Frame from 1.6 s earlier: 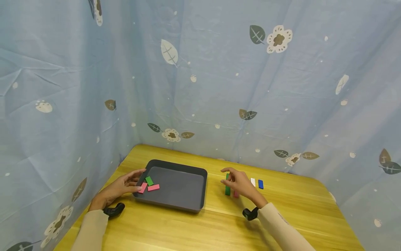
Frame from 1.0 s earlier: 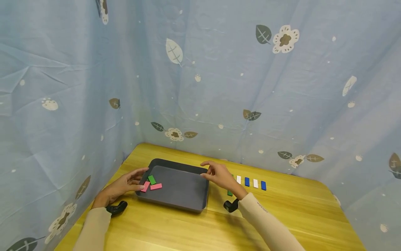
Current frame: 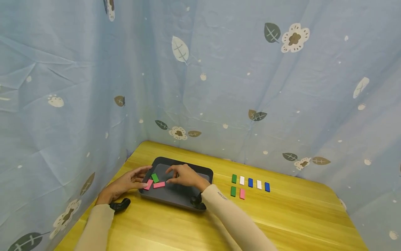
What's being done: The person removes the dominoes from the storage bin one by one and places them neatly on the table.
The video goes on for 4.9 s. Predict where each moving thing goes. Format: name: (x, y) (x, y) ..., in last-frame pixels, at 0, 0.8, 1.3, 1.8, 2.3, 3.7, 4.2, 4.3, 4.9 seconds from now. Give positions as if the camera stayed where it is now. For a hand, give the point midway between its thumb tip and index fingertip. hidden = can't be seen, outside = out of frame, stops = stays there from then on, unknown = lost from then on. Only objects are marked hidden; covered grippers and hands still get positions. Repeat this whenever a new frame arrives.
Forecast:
pink domino: (159, 185) (166, 180) (165, 181) (168, 180) (176, 174) (222, 177) (234, 182) (237, 183) (247, 190)
right hand: (164, 178) (168, 184) (163, 182) (166, 181) (174, 176) (220, 178) (232, 183) (234, 184) (245, 191)

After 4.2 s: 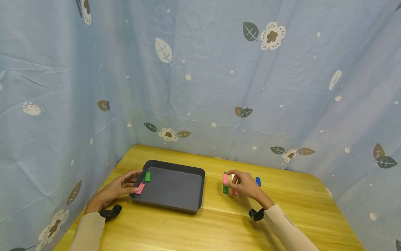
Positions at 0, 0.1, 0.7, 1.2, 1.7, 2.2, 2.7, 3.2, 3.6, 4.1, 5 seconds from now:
pink domino: (226, 179) (228, 180) (238, 185) (243, 189) stops
right hand: (224, 180) (226, 181) (237, 187) (242, 191) (242, 193) (242, 193) (238, 182) (218, 173) (202, 169) (180, 170) (157, 175)

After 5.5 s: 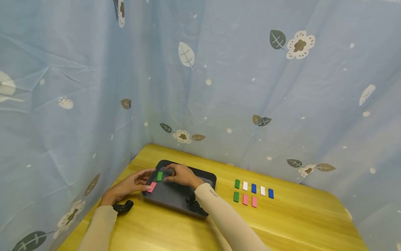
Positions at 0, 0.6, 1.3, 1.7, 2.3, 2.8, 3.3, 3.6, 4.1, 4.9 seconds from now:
green domino: (160, 176) (160, 176) (160, 177) (166, 176) (181, 171) (196, 173) (212, 177) (221, 179) (238, 185) (262, 199)
right hand: (163, 175) (161, 175) (159, 177) (164, 176) (179, 172) (194, 174) (210, 178) (219, 180) (236, 186) (260, 201)

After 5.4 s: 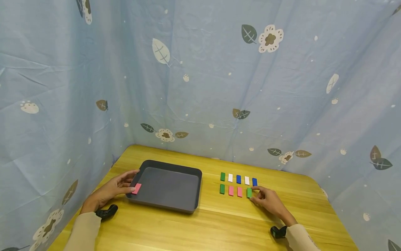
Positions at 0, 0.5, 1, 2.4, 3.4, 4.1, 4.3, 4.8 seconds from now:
pink domino: (137, 188) (137, 188) (137, 188) (137, 188) (137, 188) (138, 187) (142, 184) (146, 183)
right hand: (249, 194) (248, 194) (243, 188) (176, 178) (142, 186) (136, 187) (138, 185) (143, 185)

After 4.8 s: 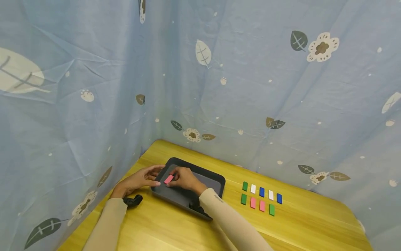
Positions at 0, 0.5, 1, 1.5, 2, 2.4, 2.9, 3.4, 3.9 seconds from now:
pink domino: (169, 179) (167, 178) (169, 177) (174, 173) (192, 171) (211, 177) (235, 185) (253, 197) (270, 207)
right hand: (166, 180) (165, 179) (167, 178) (172, 175) (191, 173) (209, 178) (233, 186) (252, 198) (269, 208)

